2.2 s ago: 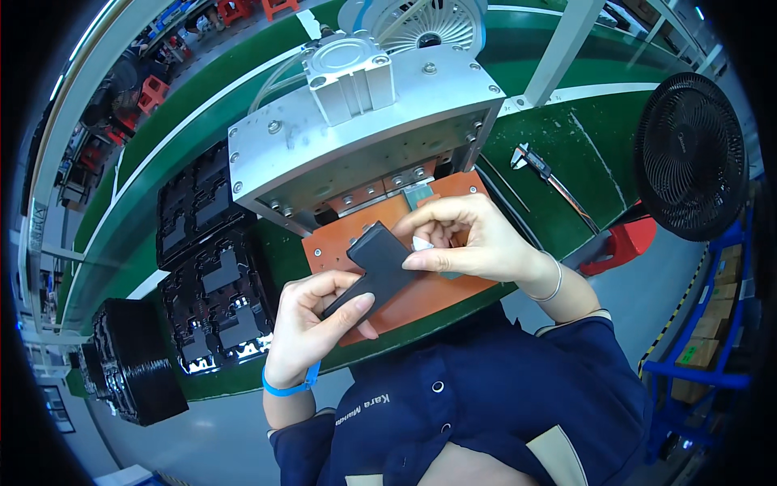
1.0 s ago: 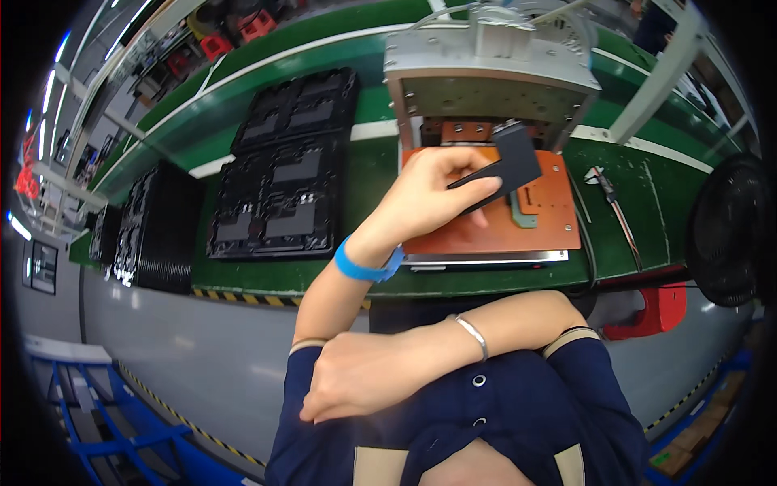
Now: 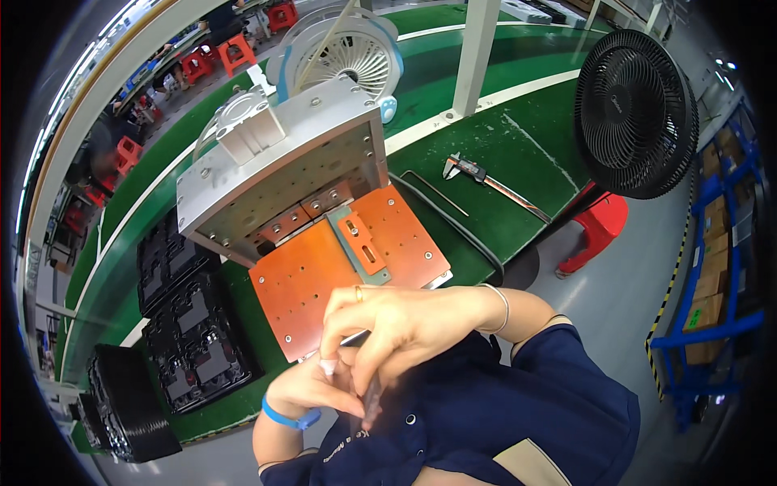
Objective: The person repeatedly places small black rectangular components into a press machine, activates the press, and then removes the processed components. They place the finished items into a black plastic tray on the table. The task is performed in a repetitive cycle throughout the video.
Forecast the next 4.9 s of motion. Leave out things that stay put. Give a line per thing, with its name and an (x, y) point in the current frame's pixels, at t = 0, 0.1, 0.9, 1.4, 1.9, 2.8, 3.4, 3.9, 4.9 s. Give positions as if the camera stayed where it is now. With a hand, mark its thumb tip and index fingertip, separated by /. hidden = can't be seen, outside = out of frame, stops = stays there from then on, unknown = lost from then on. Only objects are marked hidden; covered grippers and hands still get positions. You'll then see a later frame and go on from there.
black L-shaped battery cell: (368, 391) (360, 372) (318, 315) (316, 320) (315, 320) (314, 321) (311, 318) (237, 330) (166, 338)
digital caliper: (475, 173) (475, 173) (495, 165) (377, 240) (375, 243) (376, 255) (375, 257) (511, 138) (485, 165)
left hand: (352, 412)/(379, 380) (351, 409)/(358, 373) (317, 297)/(317, 285) (319, 301)/(321, 293) unknown
right hand: (385, 393)/(363, 383) (399, 341)/(374, 324) (514, 188)/(511, 158) (394, 251)/(380, 204) (394, 254)/(380, 208) (396, 269)/(381, 221) (401, 268)/(388, 222) (520, 163)/(522, 144) (496, 175)/(502, 161)

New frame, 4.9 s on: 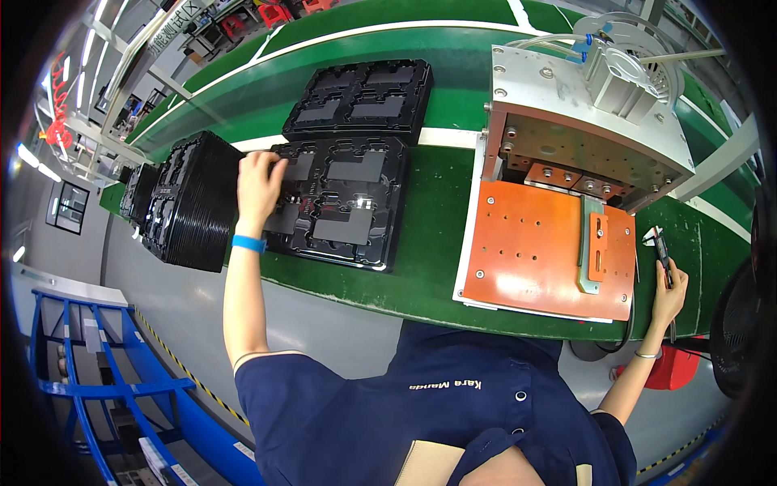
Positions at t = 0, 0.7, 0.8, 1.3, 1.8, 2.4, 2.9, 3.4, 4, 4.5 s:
black L-shaped battery cell: (283, 220) (350, 220) (471, 258) (534, 278) (535, 279) (540, 253) (546, 232) (545, 237) (545, 236) (549, 231)
left hand: (285, 164)/(274, 166) (365, 205)/(328, 223) (477, 237)/(433, 244) (502, 298)/(524, 274) (494, 305)/(527, 285) (502, 273)/(536, 253) (511, 251)/(542, 231) (508, 256)/(546, 234) (511, 255)/(546, 234) (519, 247)/(537, 229)
right hand: (662, 263)/(672, 257) (667, 273)/(678, 260) (650, 267)/(659, 255) (555, 269)/(553, 252) (567, 272)/(566, 255) (575, 286)/(587, 266) (563, 295)/(574, 275) (550, 308)/(561, 266) (550, 304)/(563, 264) (570, 287)/(584, 248)

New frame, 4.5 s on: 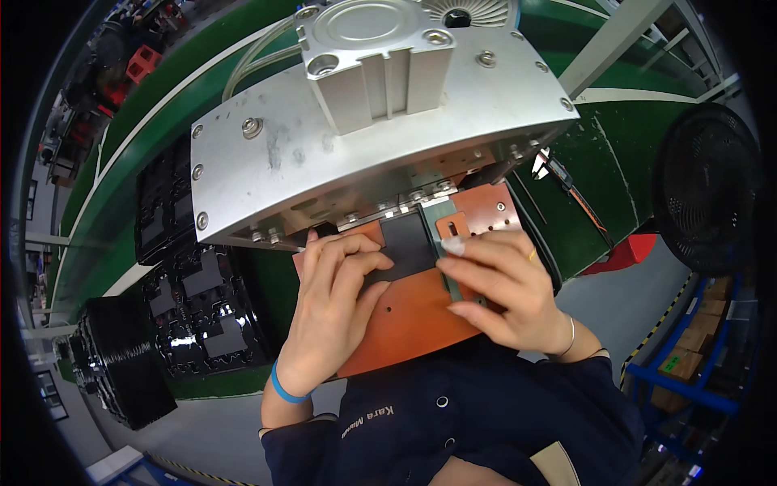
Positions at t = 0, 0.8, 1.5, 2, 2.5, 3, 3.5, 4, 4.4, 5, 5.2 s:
black L-shaped battery cell: (404, 249) (421, 398) (375, 301) (379, 311) (375, 318) (369, 315) (373, 317) (374, 318) (248, 337) (180, 351) (177, 347)
digital caliper: (559, 171) (559, 171) (557, 172) (555, 213) (476, 250) (468, 250) (477, 234) (478, 237) (572, 196) (572, 161) (568, 162)
left hand: (377, 285)/(384, 264) (403, 399)/(433, 331) (373, 286)/(371, 265) (379, 293)/(387, 278) (381, 296)/(386, 279) (374, 289)/(381, 275) (379, 295)/(384, 282) (382, 295)/(385, 280) (254, 339)/(244, 316) (200, 348)/(181, 336) (194, 345)/(178, 334)
right hand: (454, 303)/(449, 260) (449, 382)/(444, 383) (576, 198)/(579, 186) (560, 240)/(583, 191) (500, 268)/(505, 223) (492, 270)/(497, 221) (498, 256)/(506, 206) (497, 258)/(508, 212) (573, 230)/(588, 183) (576, 179)/(586, 164) (570, 180)/(581, 165)

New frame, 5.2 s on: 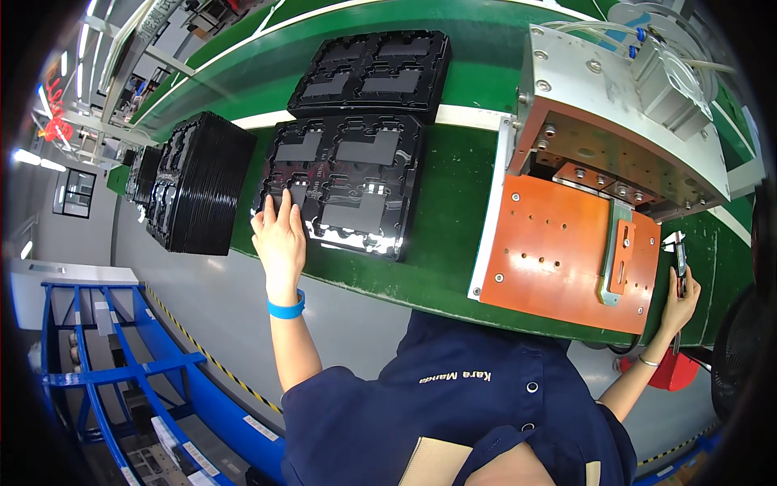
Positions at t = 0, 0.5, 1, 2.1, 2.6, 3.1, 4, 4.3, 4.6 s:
black L-shaped battery cell: (357, 215) (368, 209) (538, 269) (548, 280) (557, 258) (582, 227) (577, 232) stops
left hand: (297, 210)/(285, 192) (366, 205)/(345, 205) (527, 255)/(504, 254) (510, 304)/(537, 285) (504, 283)/(543, 263) (531, 248)/(566, 232) (531, 255)/(564, 236) stops
right hand: (674, 271)/(687, 265) (672, 275)/(685, 264) (632, 282)/(638, 275) (585, 267)/(588, 248) (596, 287)/(608, 278) (580, 296)/(595, 282) (567, 309)/(583, 280) stops

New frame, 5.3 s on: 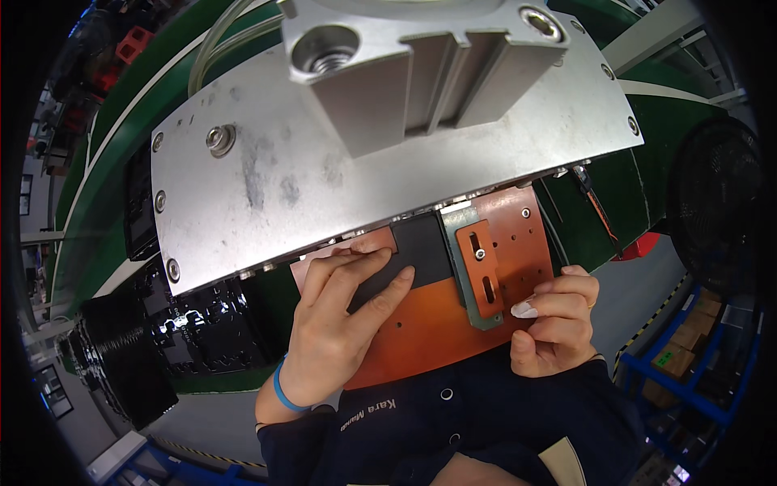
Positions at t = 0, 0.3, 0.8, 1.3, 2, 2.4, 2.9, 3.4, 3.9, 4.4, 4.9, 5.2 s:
black L-shaped battery cell: (413, 256) (414, 256) (414, 257) (415, 256) (413, 256) (412, 254) (418, 297) (413, 402) (367, 305) (384, 328) (391, 334) (388, 334)
digital caliper: (583, 180) (583, 180) (583, 180) (583, 180) (583, 180) (583, 180) (583, 180) (583, 180) (571, 166) (601, 189) (508, 248) (503, 254)
left hand: (380, 307)/(406, 269) (381, 305)/(406, 269) (379, 308)/(405, 271) (379, 309)/(405, 272) (378, 306)/(404, 271) (378, 302)/(406, 270) (377, 339)/(408, 319) (392, 390)/(420, 331) (369, 299)/(353, 267) (393, 304)/(390, 286) (405, 311)/(399, 292) (403, 310)/(397, 292)
right hand: (493, 337)/(522, 334) (480, 330)/(505, 325) (447, 335)/(446, 292) (448, 333)/(449, 298) (493, 339)/(520, 341) (489, 332)/(517, 338) (479, 312)/(490, 272) (444, 390)/(435, 391) (585, 196)/(592, 178) (608, 228)/(621, 187) (518, 280)/(543, 226) (513, 281)/(538, 227)

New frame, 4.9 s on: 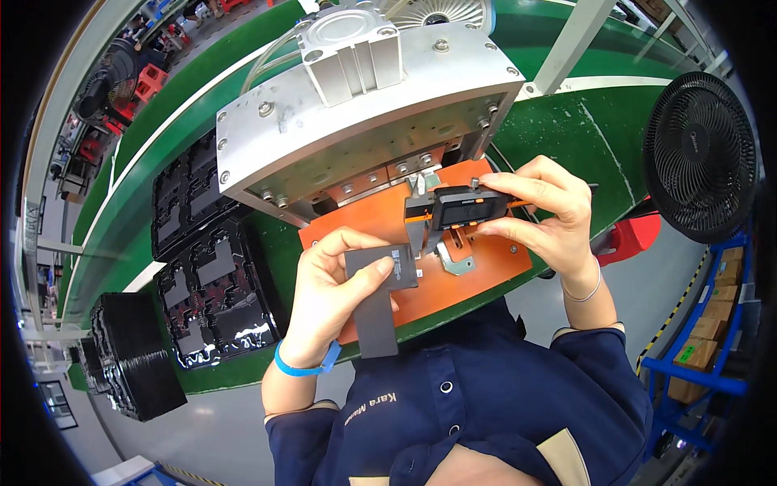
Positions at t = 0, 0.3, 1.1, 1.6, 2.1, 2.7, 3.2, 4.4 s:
black L-shaped battery cell: (176, 292) (176, 292) (176, 292) (176, 292) (176, 292) (176, 292) (176, 292) (159, 227)
black L-shaped battery cell: (378, 288) (375, 287) (371, 288) (370, 286) (372, 285) (209, 307) (242, 318) (212, 192)
digital caliper: (467, 207) (463, 211) (460, 220) (464, 228) (463, 227) (566, 149) (558, 154) (548, 158)
black plastic tray: (212, 296) (212, 296) (212, 296) (212, 296) (212, 296) (212, 296) (212, 296) (183, 187)
left hand: (386, 262)/(382, 251) (384, 261)/(380, 251) (381, 259)/(376, 250) (379, 258)/(374, 249) (381, 257)/(376, 247) (212, 316)/(205, 305) (226, 330)/(212, 317) (132, 230)/(135, 226)
right hand: (481, 232)/(483, 175) (477, 234)/(479, 177) (475, 240)/(479, 188) (477, 246)/(480, 194) (475, 244)/(478, 192) (570, 169)/(575, 145) (559, 168)/(567, 153) (561, 173)/(566, 162)

